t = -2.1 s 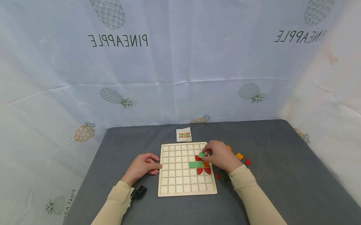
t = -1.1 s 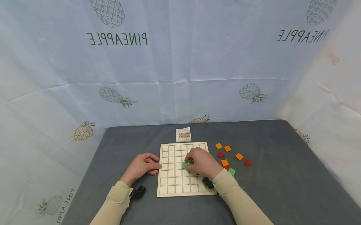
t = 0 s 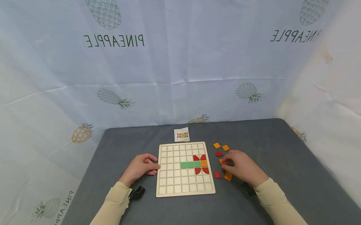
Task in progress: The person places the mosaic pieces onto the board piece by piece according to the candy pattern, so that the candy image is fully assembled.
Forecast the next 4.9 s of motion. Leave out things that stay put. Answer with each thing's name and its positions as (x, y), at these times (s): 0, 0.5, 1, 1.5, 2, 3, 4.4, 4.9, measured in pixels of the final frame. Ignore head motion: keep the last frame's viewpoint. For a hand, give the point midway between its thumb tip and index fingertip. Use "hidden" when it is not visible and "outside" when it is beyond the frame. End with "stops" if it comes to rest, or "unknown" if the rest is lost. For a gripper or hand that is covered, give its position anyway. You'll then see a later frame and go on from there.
green square tile: (229, 170) (229, 170) (230, 169) (230, 169) (208, 159) (177, 165) stops
right hand: (223, 169) (230, 174) (232, 173) (232, 174) (210, 163) (177, 168) (235, 156) (240, 159)

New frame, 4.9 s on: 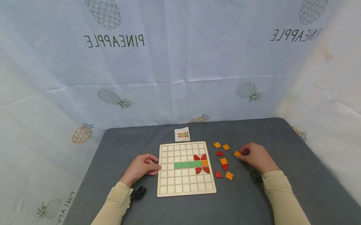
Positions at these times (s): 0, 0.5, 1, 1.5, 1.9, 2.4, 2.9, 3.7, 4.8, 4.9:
orange square tile: (237, 154) (217, 152) (195, 154) (191, 157) stops
orange square tile: (230, 176) (230, 176) (230, 176) (230, 176) (230, 176) (230, 176) (230, 176) (228, 174) (193, 169) (193, 169)
right hand: (241, 159) (220, 156) (196, 157) (192, 161) (191, 160) (199, 158) (225, 168) (231, 179) (196, 173) (195, 173)

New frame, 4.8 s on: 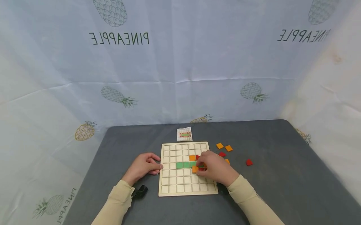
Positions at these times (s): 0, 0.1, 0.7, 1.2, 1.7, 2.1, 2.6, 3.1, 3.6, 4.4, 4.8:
orange square tile: (229, 148) (229, 148) (229, 148) (229, 148) (229, 148) (229, 148) (228, 148) (206, 148) (187, 156) stops
right hand: (198, 173) (197, 174) (197, 174) (200, 170) (228, 151) (231, 152) (231, 152) (208, 151) (187, 159) (186, 160) (191, 157)

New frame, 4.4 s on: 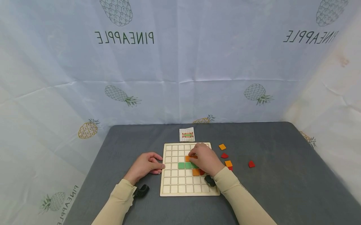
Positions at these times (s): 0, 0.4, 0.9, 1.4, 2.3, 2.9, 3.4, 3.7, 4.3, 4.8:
orange square tile: (222, 147) (222, 147) (222, 147) (222, 147) (222, 147) (210, 157) (192, 169) (190, 170) stops
right hand: (189, 160) (194, 157) (222, 150) (225, 151) (224, 151) (211, 160) (192, 174) (191, 175) (190, 176) (204, 167)

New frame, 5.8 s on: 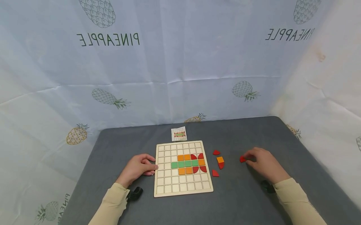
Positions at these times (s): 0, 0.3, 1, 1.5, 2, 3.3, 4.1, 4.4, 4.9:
red quarter-circle tile: (243, 159) (243, 159) (220, 152) (184, 150) (175, 156) (175, 159) stops
right hand: (246, 164) (244, 162) (222, 155) (185, 153) (176, 159) (187, 155) (226, 169) (226, 170) (226, 173)

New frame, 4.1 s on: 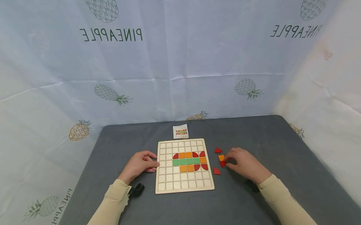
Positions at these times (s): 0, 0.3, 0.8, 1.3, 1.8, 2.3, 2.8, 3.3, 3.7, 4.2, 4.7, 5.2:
red quarter-circle tile: (218, 151) (218, 151) (218, 151) (218, 151) (218, 151) (217, 151) (217, 149) (187, 156) (178, 167) stops
right hand: (227, 167) (227, 169) (227, 171) (227, 166) (220, 152) (218, 152) (217, 152) (189, 161) (179, 171) stops

